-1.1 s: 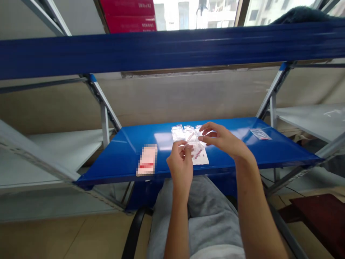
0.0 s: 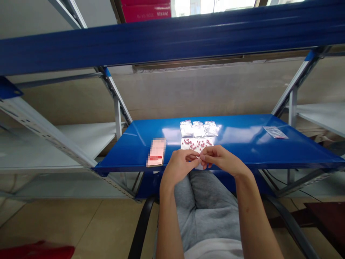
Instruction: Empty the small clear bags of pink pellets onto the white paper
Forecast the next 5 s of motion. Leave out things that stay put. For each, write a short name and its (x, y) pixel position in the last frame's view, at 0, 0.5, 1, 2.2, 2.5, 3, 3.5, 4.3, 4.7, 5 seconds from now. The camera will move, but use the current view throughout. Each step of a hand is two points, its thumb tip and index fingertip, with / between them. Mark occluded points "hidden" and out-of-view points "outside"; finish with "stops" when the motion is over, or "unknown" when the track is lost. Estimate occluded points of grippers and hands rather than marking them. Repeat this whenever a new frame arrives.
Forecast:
small clear zip bag: (198, 160) (197, 159) (195, 156) (190, 149) (193, 149) (192, 147) (192, 148) (194, 147) stops
left hand: (201, 160)/(204, 160) (195, 157)/(200, 157) (186, 152)/(195, 153) (183, 146)/(183, 142) (187, 147)/(186, 146) (186, 156)/(187, 150) (191, 155)/(190, 152) stops
right hand: (199, 158)/(202, 164) (200, 158)/(202, 162) (200, 157)/(202, 162) (197, 150)/(198, 152) (202, 148)/(202, 149) (200, 139)/(200, 144) unknown

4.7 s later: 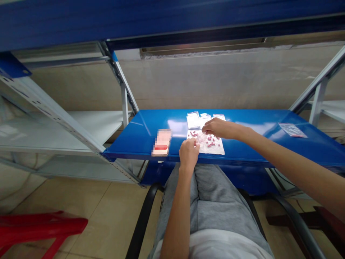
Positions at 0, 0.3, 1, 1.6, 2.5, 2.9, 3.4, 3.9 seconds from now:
right hand: (207, 132)/(209, 137) (208, 132)/(206, 136) (210, 133)/(205, 130) (211, 127)/(209, 130) (211, 128)/(209, 130) (209, 136)/(206, 129) (210, 145)/(209, 142) (206, 143)/(208, 141)

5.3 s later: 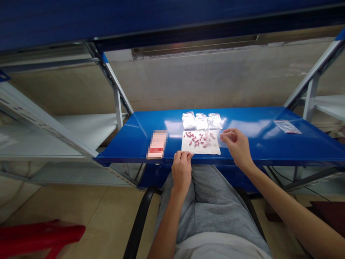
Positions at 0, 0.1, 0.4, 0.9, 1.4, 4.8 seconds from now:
small clear zip bag: (214, 137) (219, 134) (218, 132) (218, 123) (216, 114) (214, 120)
left hand: (191, 153)/(191, 154) (192, 149)/(192, 150) (192, 141)/(196, 139) (190, 138)/(194, 136) (214, 117)/(212, 114) (219, 149)/(223, 144)
right hand: (221, 135)/(224, 133) (225, 132)/(229, 127) (223, 127)/(225, 128) (226, 126)/(226, 122) (221, 116)/(224, 114) unknown

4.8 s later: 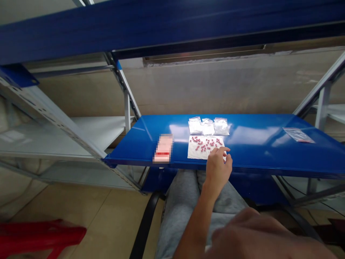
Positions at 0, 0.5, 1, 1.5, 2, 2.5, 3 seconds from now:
small clear zip bag: (298, 135) (298, 135) (298, 135) (283, 134) (245, 135) (207, 135) (208, 146)
left hand: (228, 155)/(232, 150) (226, 155)/(230, 150) (279, 147)/(281, 140) (287, 145)/(291, 139) (255, 140)/(253, 130) (209, 145)/(203, 133) (200, 145)/(195, 137)

